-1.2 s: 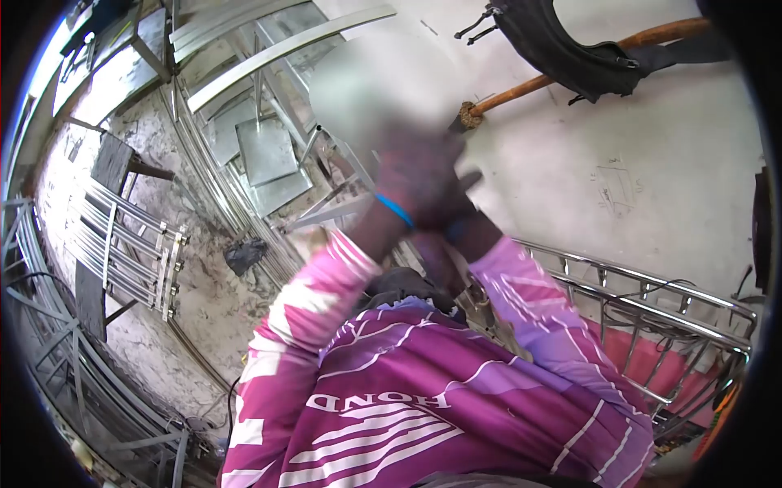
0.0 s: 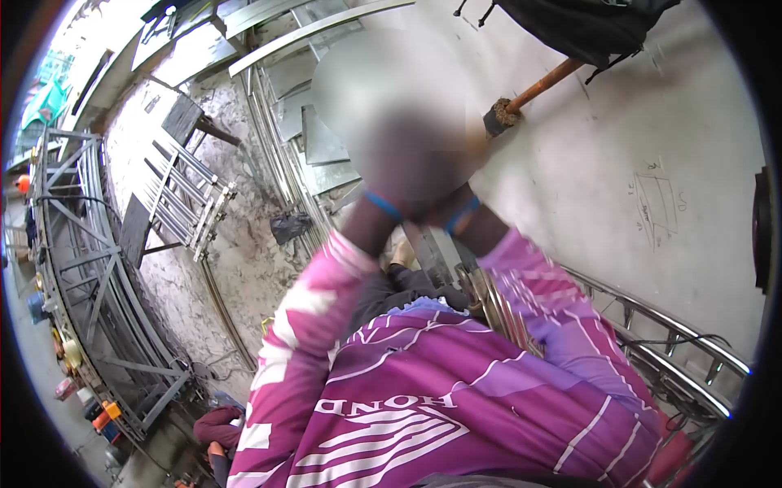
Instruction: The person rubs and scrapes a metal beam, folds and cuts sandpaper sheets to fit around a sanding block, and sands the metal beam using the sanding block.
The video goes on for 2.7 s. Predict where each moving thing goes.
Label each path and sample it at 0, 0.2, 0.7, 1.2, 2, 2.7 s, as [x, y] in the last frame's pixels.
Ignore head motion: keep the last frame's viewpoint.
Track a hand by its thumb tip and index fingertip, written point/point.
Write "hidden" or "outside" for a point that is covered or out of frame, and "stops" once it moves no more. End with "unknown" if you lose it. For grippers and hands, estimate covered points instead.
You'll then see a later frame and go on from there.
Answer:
small sanding block with sandpaper: [428, 180] [430, 188] [433, 188] [419, 150] hidden hidden
left hand: [465, 165]/[448, 140] [480, 214]/[470, 176] [483, 217]/[472, 183] [458, 164]/[450, 119] [439, 121]/[426, 88] [429, 89]/[415, 62]

